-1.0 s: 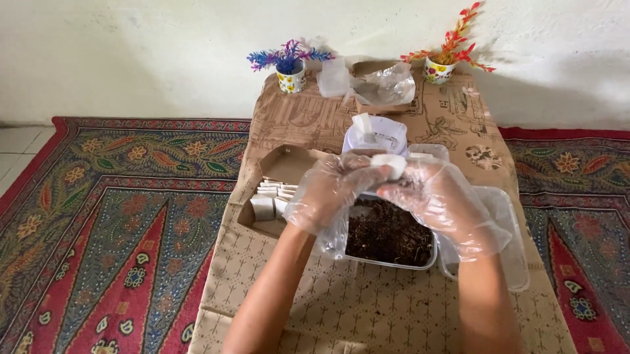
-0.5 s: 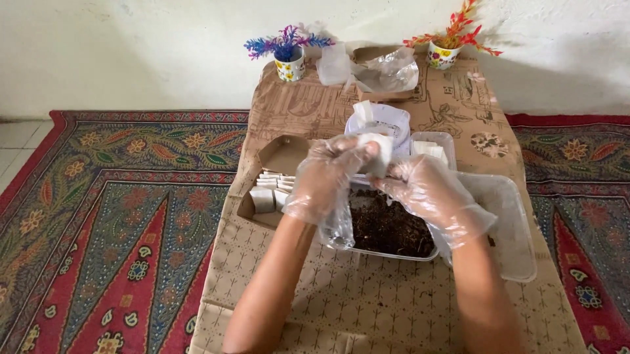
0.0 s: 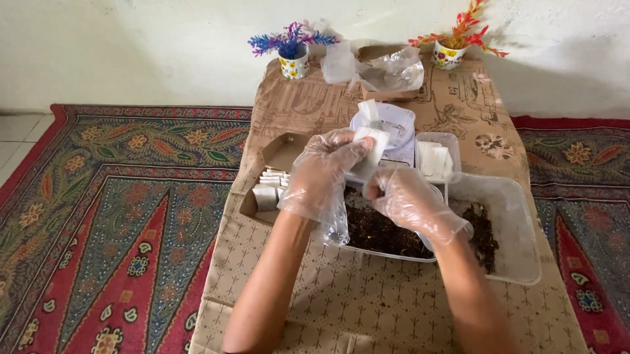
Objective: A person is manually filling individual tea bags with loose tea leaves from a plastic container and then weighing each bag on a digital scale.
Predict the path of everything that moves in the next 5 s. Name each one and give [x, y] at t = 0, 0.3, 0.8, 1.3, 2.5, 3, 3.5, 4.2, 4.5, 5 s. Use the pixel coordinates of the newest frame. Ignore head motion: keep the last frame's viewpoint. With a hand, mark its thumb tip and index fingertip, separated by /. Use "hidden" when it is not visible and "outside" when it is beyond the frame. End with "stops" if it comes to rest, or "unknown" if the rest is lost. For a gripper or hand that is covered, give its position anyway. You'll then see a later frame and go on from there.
white paper tea bag: [368, 150] [376, 154] [386, 161] [400, 149] [388, 152] [389, 147] [391, 144] [387, 141] [385, 140] [383, 145]
left hand: [353, 159]/[346, 175] [370, 154]/[354, 171] [393, 155]/[381, 146] [403, 156]/[397, 156] [381, 153]/[382, 152] [386, 148]/[362, 165] [390, 149]/[357, 171] [387, 139]/[368, 164] [387, 133]/[360, 167] [386, 136]/[371, 169]
right hand: [391, 201]/[365, 188] [385, 183]/[378, 176] [394, 170]/[397, 156] [400, 157]/[398, 147] [411, 160]/[421, 150] [431, 159]/[436, 160] [416, 162]/[414, 161] [424, 154]/[425, 155] [408, 154]/[421, 150] [402, 153]/[408, 150]

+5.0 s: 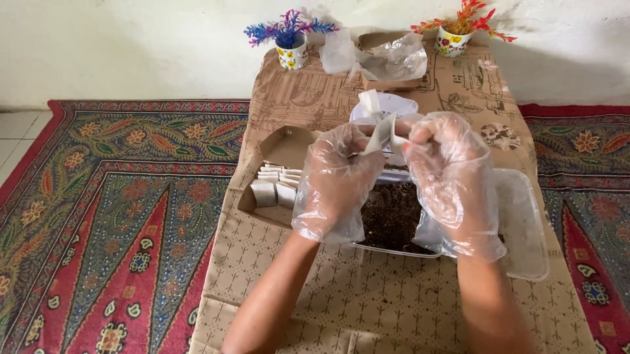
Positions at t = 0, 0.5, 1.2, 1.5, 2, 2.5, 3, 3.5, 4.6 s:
white paper tea bag: [385, 137] [394, 136] [409, 142] [421, 159] [415, 166] [405, 169] [403, 163] [426, 141] [395, 108]
left hand: [388, 128]/[372, 162] [382, 152]/[392, 134] [402, 170]/[403, 164] [397, 170]/[394, 147] [364, 168]/[383, 137] [405, 179]/[397, 129] [405, 184]/[408, 188] [372, 183]/[377, 191] [387, 235]/[362, 227]
right hand: [405, 146]/[412, 142] [378, 155]/[387, 114] [410, 148]/[416, 131] [422, 159]/[421, 141] [424, 163]/[422, 148] [407, 172]/[401, 152] [406, 153]/[409, 140] [439, 127]/[435, 123] [399, 106]/[413, 106]

